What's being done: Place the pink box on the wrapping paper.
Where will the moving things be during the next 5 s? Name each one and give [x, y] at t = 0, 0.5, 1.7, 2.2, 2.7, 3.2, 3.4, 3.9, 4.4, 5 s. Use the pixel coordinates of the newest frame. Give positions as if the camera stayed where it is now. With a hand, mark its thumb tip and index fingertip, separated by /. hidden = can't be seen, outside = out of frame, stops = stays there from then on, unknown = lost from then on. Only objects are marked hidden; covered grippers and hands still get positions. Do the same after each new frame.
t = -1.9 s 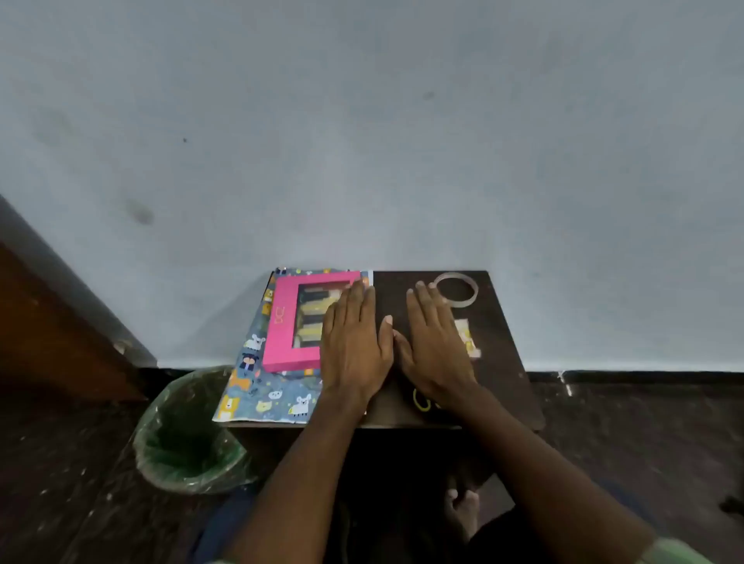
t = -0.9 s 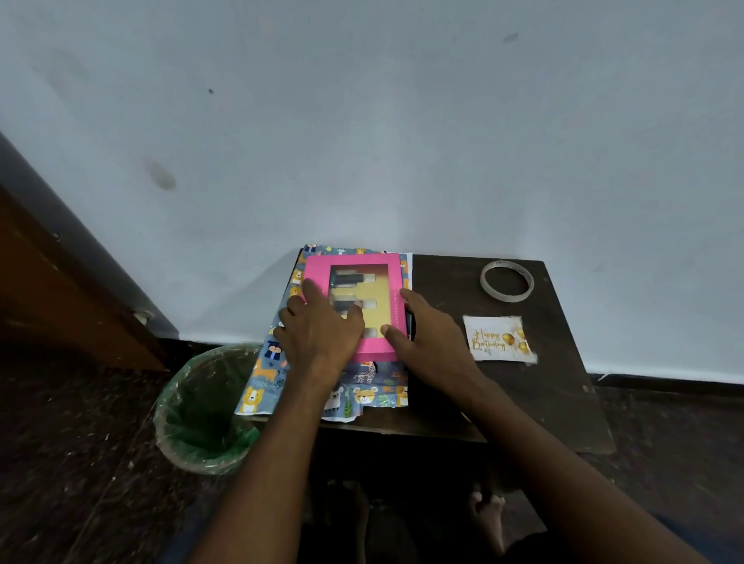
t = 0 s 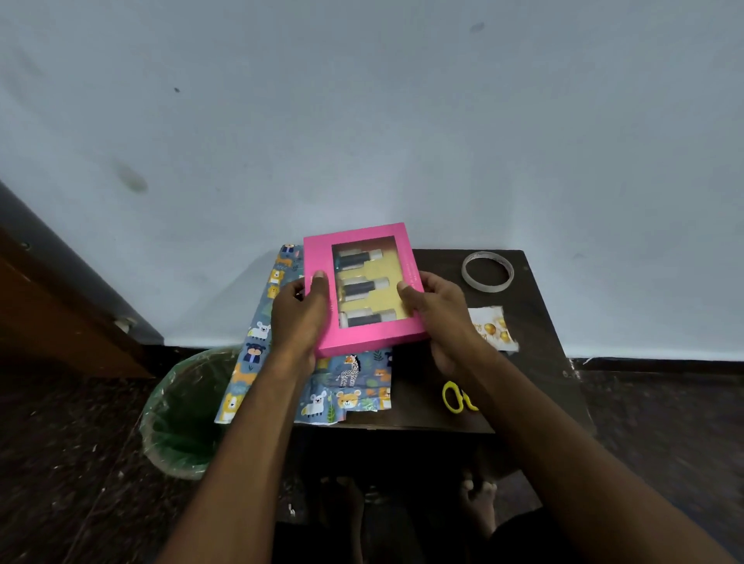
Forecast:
pink box: [363, 288] [382, 289] [426, 305] [398, 300] [422, 312] [423, 325] [436, 315] [429, 295] [460, 284] [441, 310]
blue animal-print wrapping paper: [325, 365] [325, 365] [325, 365] [325, 365] [313, 337] [292, 304] [304, 313] [378, 363] [408, 351] [398, 378]
Happy Birthday card: [489, 329] [489, 329] [512, 322] [520, 323] [530, 325] [530, 325] hidden hidden hidden hidden
left hand: [320, 271]/[329, 284] [326, 273]/[345, 295] [355, 287]/[368, 318] [333, 281]/[347, 305] [303, 320]/[284, 299] [238, 301]/[234, 292] [251, 305]/[254, 306] [333, 323]/[329, 327] [481, 359]/[435, 325] [351, 337]/[324, 326]
right hand: [400, 284]/[403, 273] [412, 270]/[403, 280] [481, 341]/[493, 306] [459, 262]/[429, 278] [446, 288]/[443, 284] [455, 297]/[450, 289] [469, 293]/[460, 294] [468, 288]/[450, 286] [495, 286]/[479, 281] [476, 299]/[462, 295]

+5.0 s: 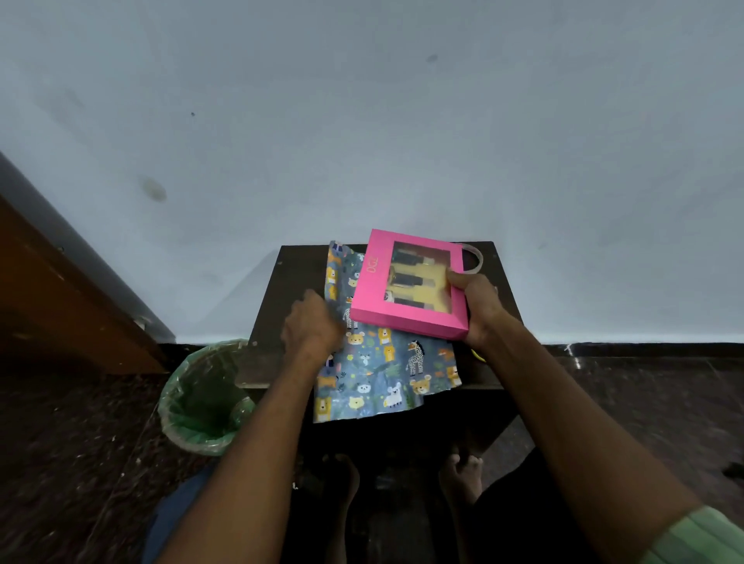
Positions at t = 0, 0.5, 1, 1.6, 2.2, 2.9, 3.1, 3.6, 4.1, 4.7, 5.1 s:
pink box: [412, 285] [424, 273] [428, 266] [426, 274] [431, 290] [421, 271] [412, 274] [438, 279] [393, 281] [388, 286] [371, 311]
blue animal-print wrapping paper: [378, 343] [353, 319] [356, 316] [349, 314] [317, 320] [328, 317] [329, 319] [349, 313] [339, 324] stops
left hand: [341, 315]/[318, 307] [445, 326]/[409, 312] [407, 331]/[405, 335] [279, 310]/[284, 312] [281, 298]/[301, 273] [377, 334]/[377, 307] [387, 338]/[384, 325] [360, 324]/[341, 294] [314, 277]/[341, 290] [354, 298]/[344, 307] [335, 300]/[326, 317]
right hand: [443, 278]/[434, 277] [462, 277]/[448, 273] [464, 275]/[453, 271] [460, 276]/[451, 271] [463, 273]/[460, 276] [457, 259]/[450, 258] [449, 258]/[441, 258] [471, 256]/[465, 262] [430, 271]/[424, 273] [417, 270]/[412, 273] [402, 288]/[395, 295]

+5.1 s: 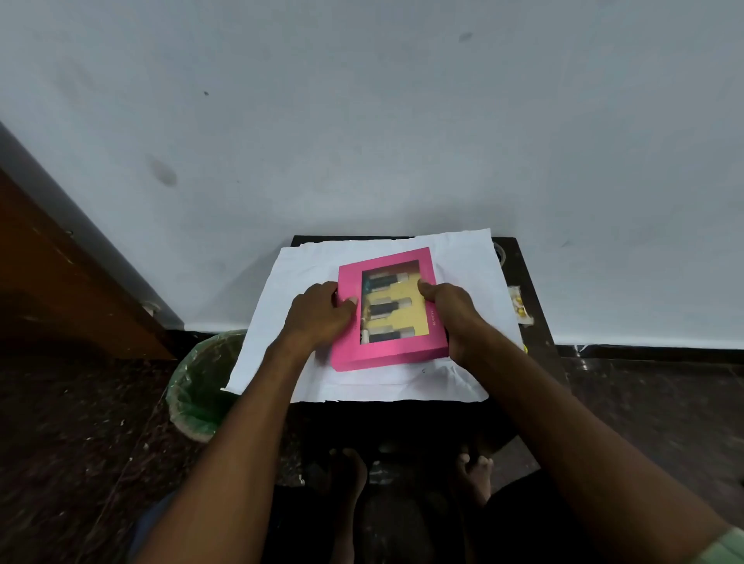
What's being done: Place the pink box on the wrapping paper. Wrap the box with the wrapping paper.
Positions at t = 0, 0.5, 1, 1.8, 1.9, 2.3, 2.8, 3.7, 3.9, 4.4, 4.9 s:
pink box: [388, 308] [391, 292] [415, 271] [386, 297] [387, 300] [382, 298] [381, 303] [373, 304] [380, 300] [397, 283] [398, 265]
blue animal-print wrapping paper: [374, 319] [374, 319] [374, 319] [374, 319] [374, 319] [365, 348] [361, 342] [364, 350] [413, 267] [383, 303] [378, 300]
left hand: [351, 295]/[340, 312] [341, 270]/[357, 301] [389, 274]/[403, 277] [342, 278]/[356, 292] [344, 280]/[354, 295] [339, 280]/[347, 294] [345, 281]/[334, 288] [327, 307]/[329, 260] [362, 295]/[371, 267] [359, 300]/[354, 261] [320, 268]/[320, 254]
right hand: [422, 285]/[414, 292] [434, 268]/[416, 277] [408, 266]/[380, 275] [428, 271]/[414, 266] [430, 276]/[412, 273] [422, 284]/[416, 273] [409, 287]/[411, 268] [372, 305]/[396, 269] [369, 305]/[394, 272] [396, 290]/[396, 273] [354, 316]/[351, 285]

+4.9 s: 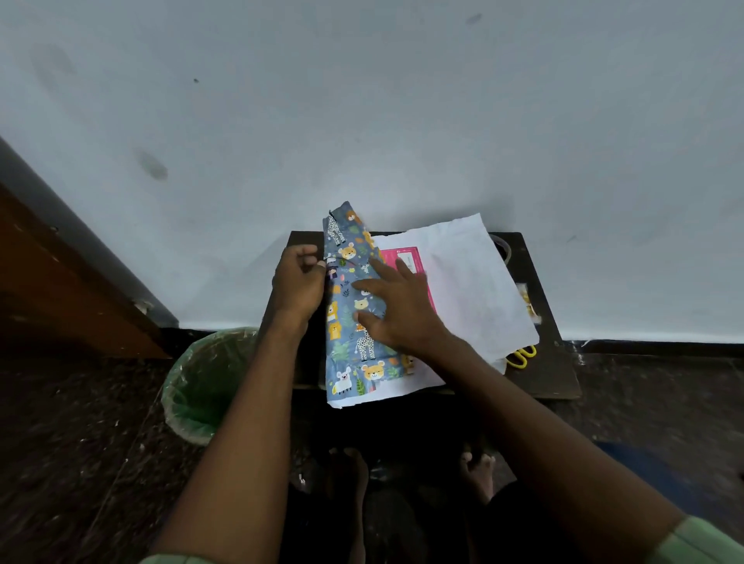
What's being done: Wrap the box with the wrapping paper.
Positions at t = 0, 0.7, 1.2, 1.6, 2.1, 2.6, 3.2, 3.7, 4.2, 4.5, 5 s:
pink box: [401, 263] [401, 265] [406, 263] [406, 261] [403, 263] [405, 291] [415, 300] [417, 301] hidden hidden hidden
blue animal-print wrapping paper: [389, 308] [388, 310] [387, 310] [390, 309] [384, 307] [389, 305] [425, 308] [400, 317] [387, 312] [382, 311] [380, 311]
left hand: [319, 266]/[320, 252] [331, 224]/[335, 235] [339, 226]/[341, 238] [336, 262]/[333, 254] [357, 277]/[348, 251] [369, 297]/[368, 270] [400, 300]/[411, 274] [401, 270]/[415, 284] [379, 281]/[368, 261] [363, 281]/[361, 261] [373, 285]/[354, 262]
right hand: [356, 317]/[352, 283] [351, 315]/[338, 284] [357, 310]/[349, 291] [352, 310]/[357, 280] [359, 311]/[380, 272] [375, 310]/[400, 268] [472, 284]/[480, 254] [431, 275]/[421, 263] [402, 292]/[399, 274] [391, 301]/[396, 272] [378, 307]/[396, 270]

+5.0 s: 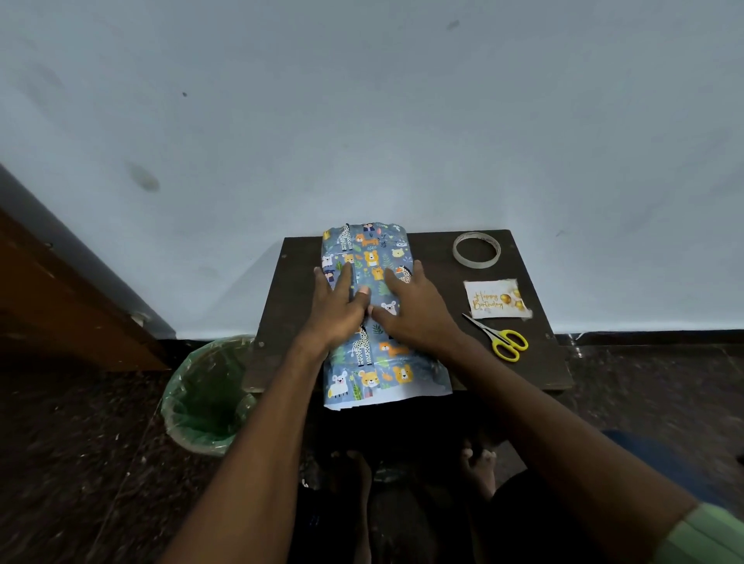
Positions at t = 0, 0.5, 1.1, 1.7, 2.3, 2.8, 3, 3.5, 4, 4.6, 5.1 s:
blue animal-print wrapping paper: [374, 312] [367, 311] [345, 308] [363, 313] [363, 287] stops
left hand: [366, 287]/[347, 265] [342, 302]/[342, 271] [318, 337]/[318, 289] [360, 361]/[350, 325] [366, 314]/[355, 299] [353, 288]/[351, 260] [354, 278]/[355, 267] [341, 277]/[351, 276] [345, 278]/[354, 283] [364, 279]/[356, 290] [362, 297]/[383, 275]
right hand: [373, 308]/[388, 271] [359, 304]/[380, 273] [344, 291]/[344, 277] [366, 302]/[350, 282] [380, 313]/[375, 299] [370, 348]/[370, 305] [360, 346]/[369, 298] [352, 329]/[362, 288] [365, 339]/[374, 314] [370, 311]/[378, 271] [378, 309]/[387, 285]

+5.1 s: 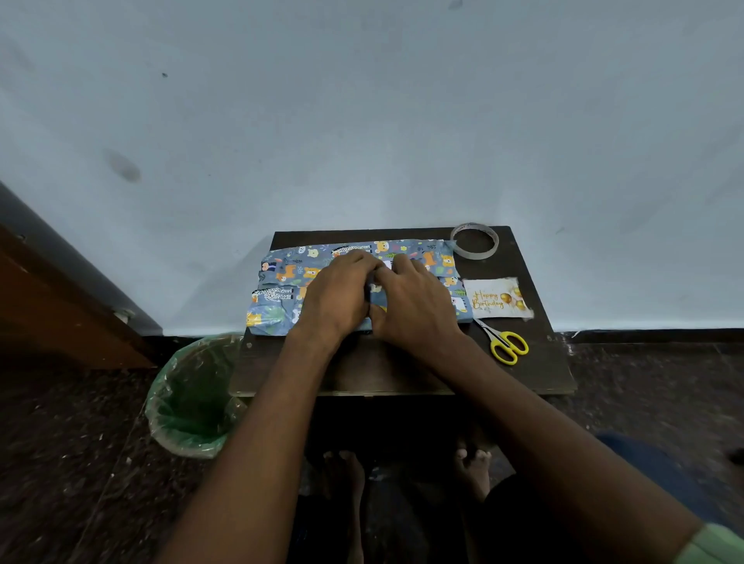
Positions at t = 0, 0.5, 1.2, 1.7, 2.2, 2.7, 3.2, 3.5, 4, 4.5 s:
left hand: [356, 296]/[379, 273] [348, 286]/[329, 266] [283, 261]/[272, 268] [282, 296]/[267, 297] [315, 292]/[331, 264] [343, 285]/[363, 265] [369, 280]/[384, 279] [367, 290]/[382, 260] [368, 279]/[364, 257] [365, 284]/[376, 260]
right hand: [373, 309]/[383, 284] [368, 307]/[386, 290] [354, 310]/[347, 285] [354, 312]/[347, 288] [354, 313]/[355, 294] [363, 302]/[357, 281] [379, 300]/[375, 279] [383, 301]/[400, 270] [378, 300]/[401, 265] [389, 289]/[400, 272]

